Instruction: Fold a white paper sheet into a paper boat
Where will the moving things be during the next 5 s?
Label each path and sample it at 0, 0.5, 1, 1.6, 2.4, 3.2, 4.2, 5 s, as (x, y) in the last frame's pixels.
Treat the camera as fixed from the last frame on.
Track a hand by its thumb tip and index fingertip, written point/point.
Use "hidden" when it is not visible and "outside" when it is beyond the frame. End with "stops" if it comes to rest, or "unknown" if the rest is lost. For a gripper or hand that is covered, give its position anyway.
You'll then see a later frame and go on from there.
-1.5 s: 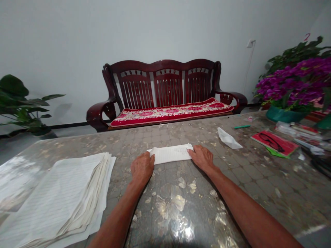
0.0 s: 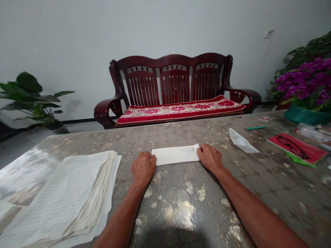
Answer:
left hand: (152, 155)/(150, 159) (150, 155)/(149, 159) (154, 155)/(151, 153) (151, 150)/(144, 141) (149, 149)/(149, 154) (157, 166)/(158, 163) (158, 149)/(156, 151) (155, 153)/(154, 157)
right hand: (200, 149)/(201, 151) (201, 149)/(201, 151) (200, 149)/(201, 151) (200, 148)/(201, 150) (200, 148)/(201, 151) (198, 160)/(197, 160) (195, 145)/(198, 147) (196, 144)/(197, 146)

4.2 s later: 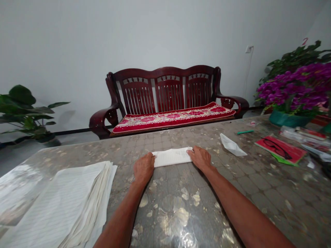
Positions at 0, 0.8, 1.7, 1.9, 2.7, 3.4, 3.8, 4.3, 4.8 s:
left hand: (153, 157)/(152, 159) (151, 161)/(149, 165) (151, 160)/(149, 164) (149, 160)/(148, 164) (147, 161)/(147, 164) (147, 160)/(147, 163) (148, 160)/(147, 163) (146, 161)/(146, 164) (148, 160)/(148, 161)

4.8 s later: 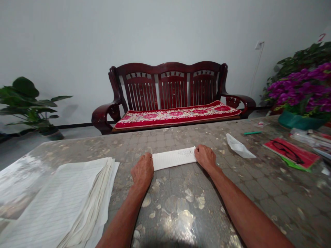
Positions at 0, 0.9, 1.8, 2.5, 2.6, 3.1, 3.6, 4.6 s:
left hand: (151, 158)/(151, 159) (162, 159)/(153, 162) (168, 158)/(154, 158) (159, 162)/(154, 153) (158, 162)/(159, 151) (168, 166)/(170, 159) (167, 170)/(172, 160) (158, 177)/(158, 164)
right hand: (198, 150)/(197, 151) (197, 150)/(194, 150) (188, 153)/(194, 152) (196, 155)/(197, 148) (196, 156)/(196, 149) (197, 155)/(193, 150) (180, 181)/(179, 164) (188, 171)/(190, 160)

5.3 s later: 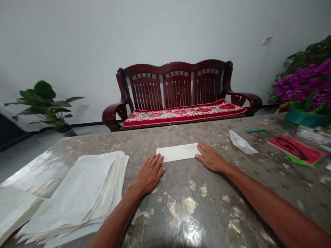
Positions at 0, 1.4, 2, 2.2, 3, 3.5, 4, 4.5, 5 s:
white paper sheet: (179, 152) (178, 153) (178, 152) (179, 152) (179, 152) (183, 156) (190, 158) (185, 160) (179, 156)
left hand: (163, 168)/(163, 158) (162, 158)/(160, 150) (160, 156)/(155, 150) (161, 158)/(166, 149) (157, 152)/(152, 143) (163, 156)/(162, 147) (182, 166)/(189, 158) (174, 154)/(166, 146) (166, 157)/(165, 148)
right hand: (195, 156)/(196, 146) (174, 156)/(180, 140) (199, 152)/(199, 146) (199, 151)/(199, 146) (202, 150)/(202, 141) (202, 152)/(201, 141) (191, 158)/(187, 155) (194, 158)/(192, 160) (193, 156)/(190, 156)

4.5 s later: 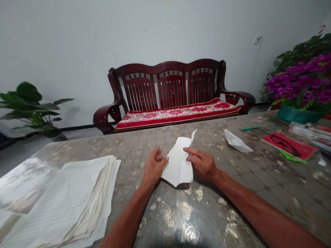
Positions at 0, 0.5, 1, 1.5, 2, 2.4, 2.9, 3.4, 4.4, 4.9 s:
white paper sheet: (179, 162) (174, 158) (174, 159) (174, 159) (173, 162) (172, 153) stops
left hand: (168, 156)/(160, 148) (160, 160)/(159, 149) (154, 161)/(157, 152) (165, 171)/(168, 160) (162, 169)/(164, 163) (161, 165)/(165, 161) (159, 157)/(157, 164) stops
right hand: (189, 159)/(186, 162) (188, 157)/(185, 157) (186, 164)/(181, 160) (186, 164)/(181, 159) (185, 166)/(182, 163) (187, 158)/(184, 158) (188, 151)/(187, 143) (187, 151)/(185, 149) (187, 151)/(186, 152) (187, 151)/(186, 153)

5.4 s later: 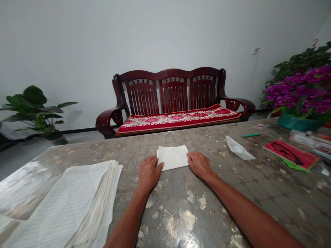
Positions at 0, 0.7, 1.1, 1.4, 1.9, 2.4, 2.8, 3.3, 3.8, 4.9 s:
left hand: (161, 163)/(159, 161) (159, 162)/(157, 163) (158, 162)/(157, 164) (157, 162)/(157, 164) (156, 162)/(157, 151) (161, 163)/(162, 158) (164, 163)/(161, 157) (175, 164)/(162, 159) (165, 168)/(161, 158) (173, 171)/(178, 161)

